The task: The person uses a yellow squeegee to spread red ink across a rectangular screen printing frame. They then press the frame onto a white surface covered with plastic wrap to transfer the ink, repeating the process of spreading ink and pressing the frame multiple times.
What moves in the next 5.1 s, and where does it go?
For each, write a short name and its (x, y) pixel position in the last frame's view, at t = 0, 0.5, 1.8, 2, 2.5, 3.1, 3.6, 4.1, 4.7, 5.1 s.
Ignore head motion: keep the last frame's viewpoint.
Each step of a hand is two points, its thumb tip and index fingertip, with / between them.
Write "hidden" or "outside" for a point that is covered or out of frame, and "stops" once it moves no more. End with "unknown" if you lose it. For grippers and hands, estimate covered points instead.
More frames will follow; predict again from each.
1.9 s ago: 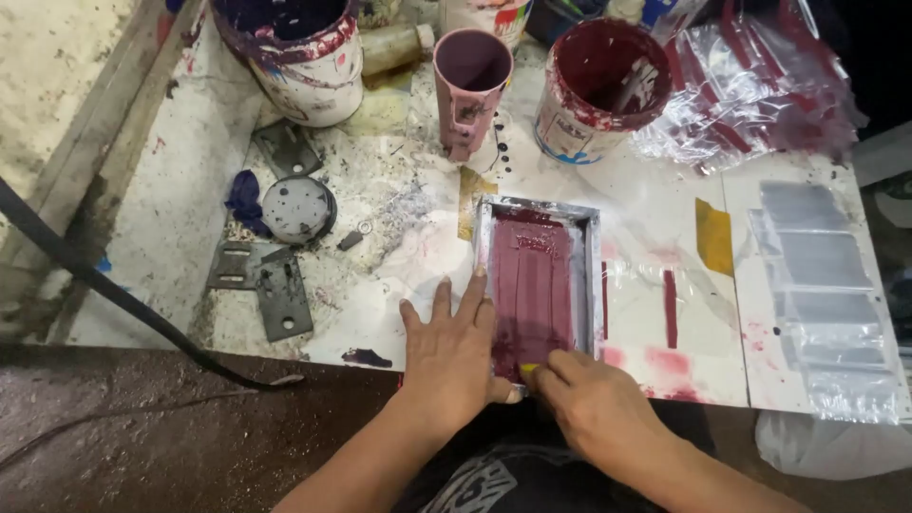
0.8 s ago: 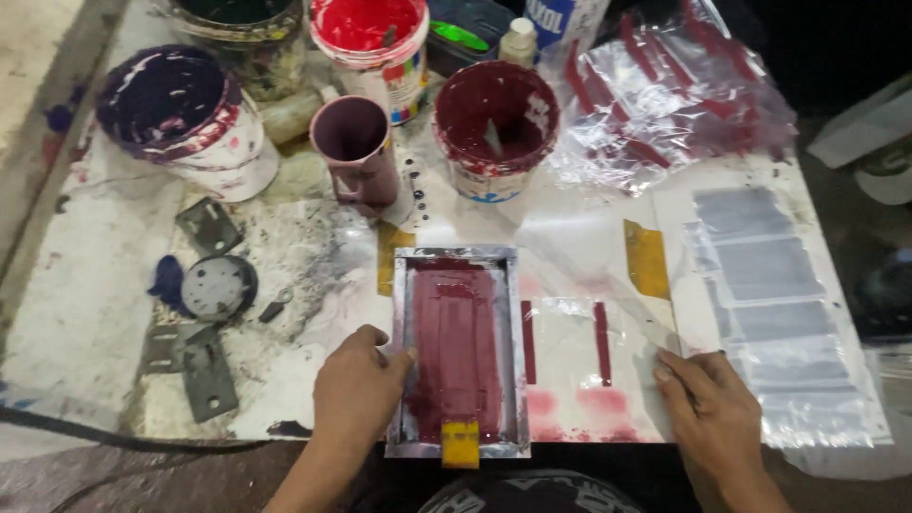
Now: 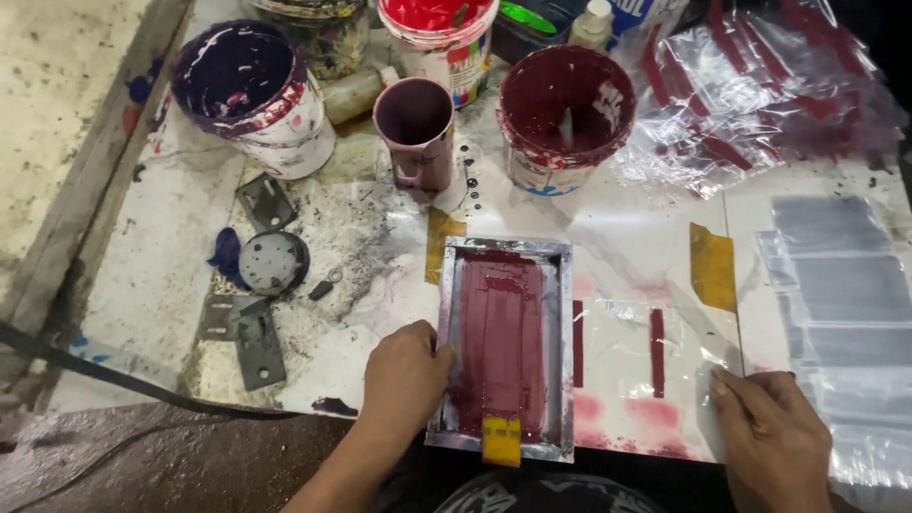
metal screen printing frame: (503, 349) (501, 350) (317, 281) stops
yellow squeegee: (502, 440) (490, 444) (306, 364) stops
pink mug: (418, 135) (418, 135) (418, 135) (418, 135) (418, 135) (418, 135) (417, 136) (416, 103) stops
clear plastic sheet with three red stripes: (598, 346) (600, 346) (579, 340) (580, 339) (579, 340) (581, 341) (577, 335) stops
left hand: (443, 349)/(431, 365) (436, 346)/(431, 363) (246, 283)/(248, 305) (273, 282)/(254, 310) (464, 323)/(442, 299) (464, 304)/(454, 299) (428, 189)/(419, 194) (422, 152)/(412, 162) (427, 220)/(419, 201) (467, 284)/(469, 279)
right hand: (722, 383)/(721, 368) (722, 382)/(720, 373) (743, 386)/(754, 363) (744, 386)/(753, 362) (726, 370)/(734, 349) (731, 372)/(726, 364) stops

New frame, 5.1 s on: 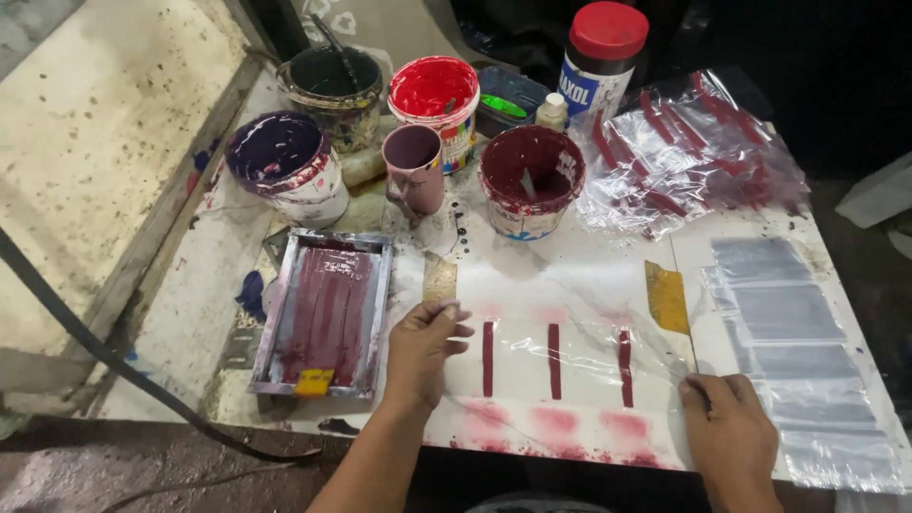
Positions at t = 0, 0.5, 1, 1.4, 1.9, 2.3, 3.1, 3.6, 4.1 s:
left hand: (455, 308)/(457, 305) (448, 352)/(449, 334) (446, 368)/(451, 367) (344, 444)/(363, 473) (346, 454)/(329, 401) (266, 428)/(301, 400) (340, 445)/(386, 420) (281, 423)/(313, 444) (348, 456)/(344, 491)

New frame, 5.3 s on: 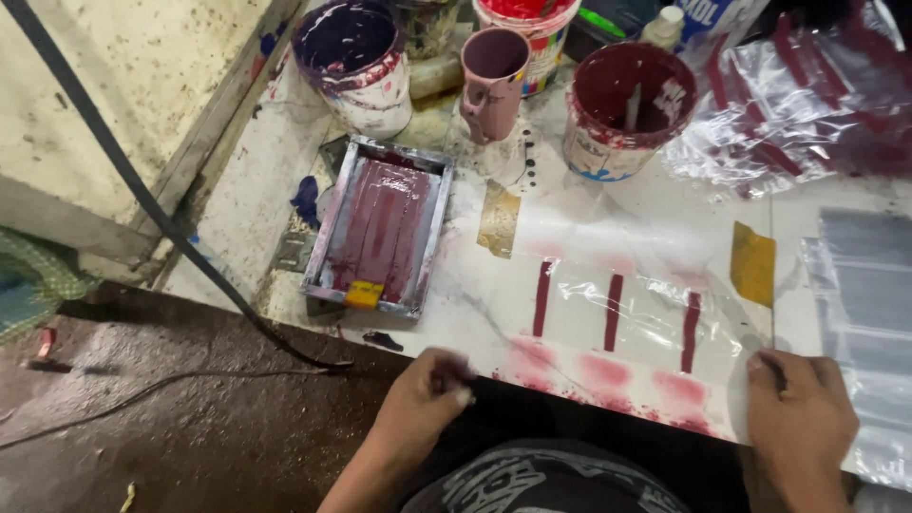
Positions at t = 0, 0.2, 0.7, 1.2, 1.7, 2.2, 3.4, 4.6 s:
clear plastic sheet with three red stripes: (613, 312) (613, 313) (607, 316) (609, 314) (650, 286) (892, 121) (851, 84) (851, 84)
left hand: (466, 397)/(467, 371) (482, 317)/(483, 302) (500, 284)/(487, 288) (504, 283)/(494, 290) (536, 266)/(528, 275) (737, 35)/(727, 49) (878, 44)/(832, 58) (697, 311)/(695, 324)
right hand: (761, 366)/(765, 354) (763, 366)/(764, 354) (759, 363)/(762, 353) (767, 362)/(765, 363) (835, 352)/(833, 352) outside outside outside

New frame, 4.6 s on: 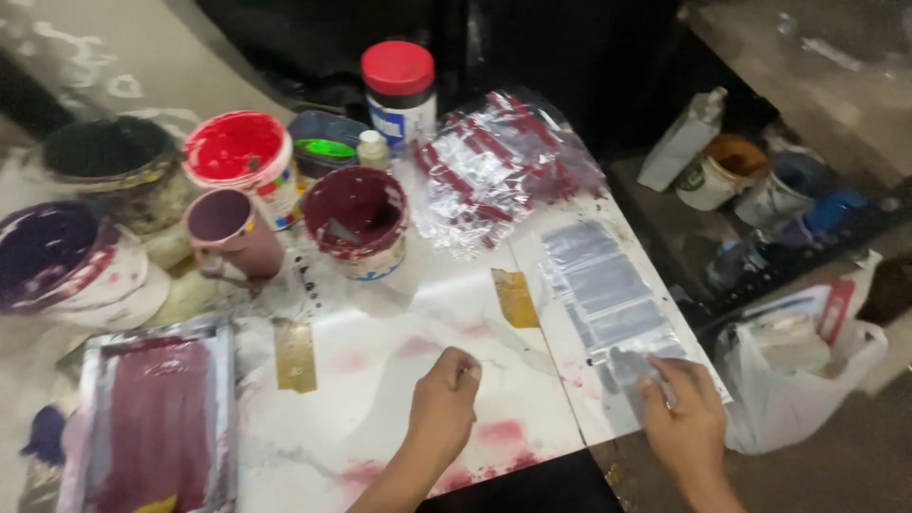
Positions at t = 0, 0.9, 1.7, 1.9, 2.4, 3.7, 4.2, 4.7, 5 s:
blank clear plastic sheet: (613, 306) (621, 320) (623, 311) (617, 307) (609, 348) (436, 406) (433, 401) stops
left hand: (470, 368)/(476, 379) (562, 254)/(556, 264) (618, 319)/(609, 338) (591, 298)/(650, 325) (558, 256)/(551, 254) (311, 443)/(322, 413) (309, 438)/(314, 406) (307, 439)/(307, 403) (308, 439)/(296, 403)
right hand: (650, 380)/(653, 358) (668, 382)/(679, 375) (684, 355)/(693, 344) (684, 357)/(698, 327) (688, 444)/(664, 425) (551, 358)/(548, 330) (546, 369)/(554, 349) stops

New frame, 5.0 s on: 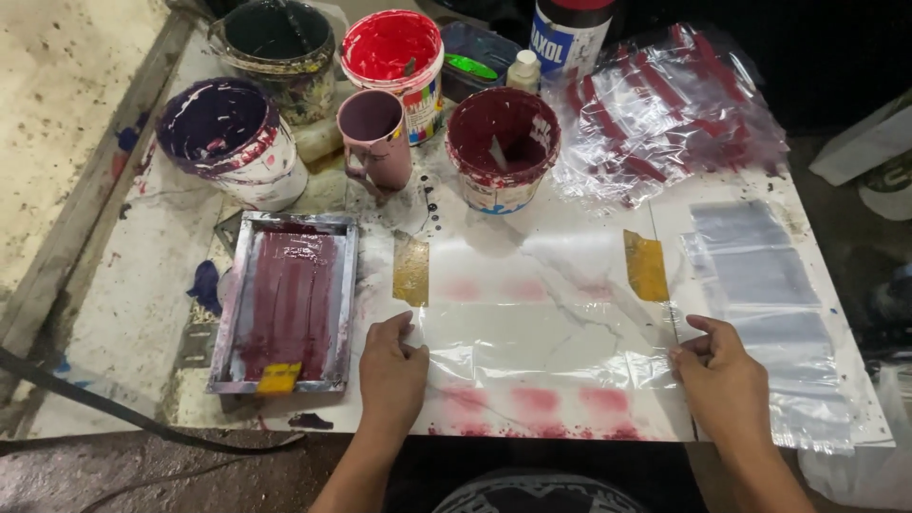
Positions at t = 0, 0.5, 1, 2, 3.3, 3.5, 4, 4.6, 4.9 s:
left hand: (417, 350)/(409, 314) (411, 346)/(398, 311) (410, 347)/(399, 314) (497, 389)/(461, 328) (488, 386)/(456, 327) stops
right hand: (681, 351)/(688, 322) (673, 345)/(683, 318) (673, 341)/(679, 321) (625, 380)/(639, 336) (618, 377)/(634, 341) stops

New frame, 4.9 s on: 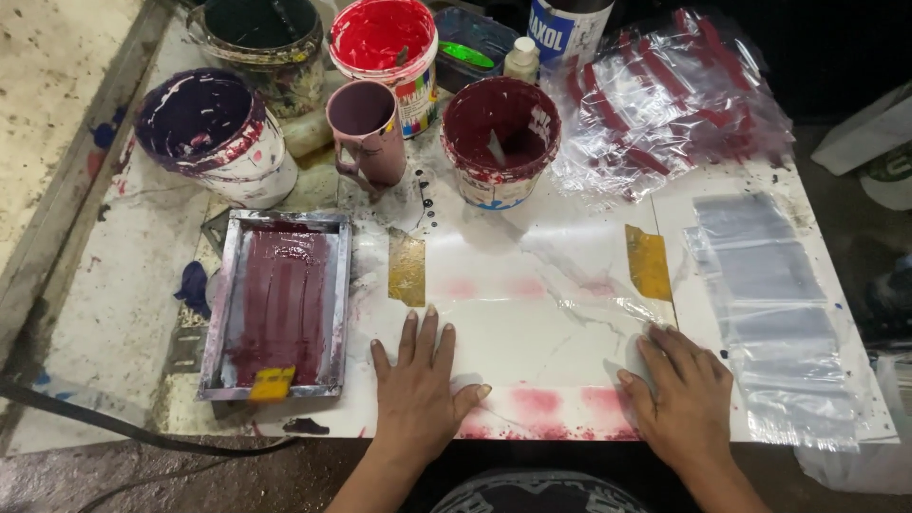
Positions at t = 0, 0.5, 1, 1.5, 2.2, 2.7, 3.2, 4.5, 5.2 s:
left hand: (486, 387)/(449, 328) (484, 385)/(448, 328) (482, 386)/(445, 329) (480, 379)/(446, 324) (483, 399)/(442, 340) (487, 401)/(444, 342) (482, 405)/(440, 346) (478, 391)/(435, 335) (226, 317)/(197, 310)
right hand: (627, 375)/(641, 343) (626, 374)/(642, 343) (627, 371)/(642, 343) (627, 372)/(643, 344) (626, 372)/(643, 345) (630, 374)/(645, 344) (628, 375)/(645, 342) (635, 375)/(647, 347) (653, 374)/(660, 349)

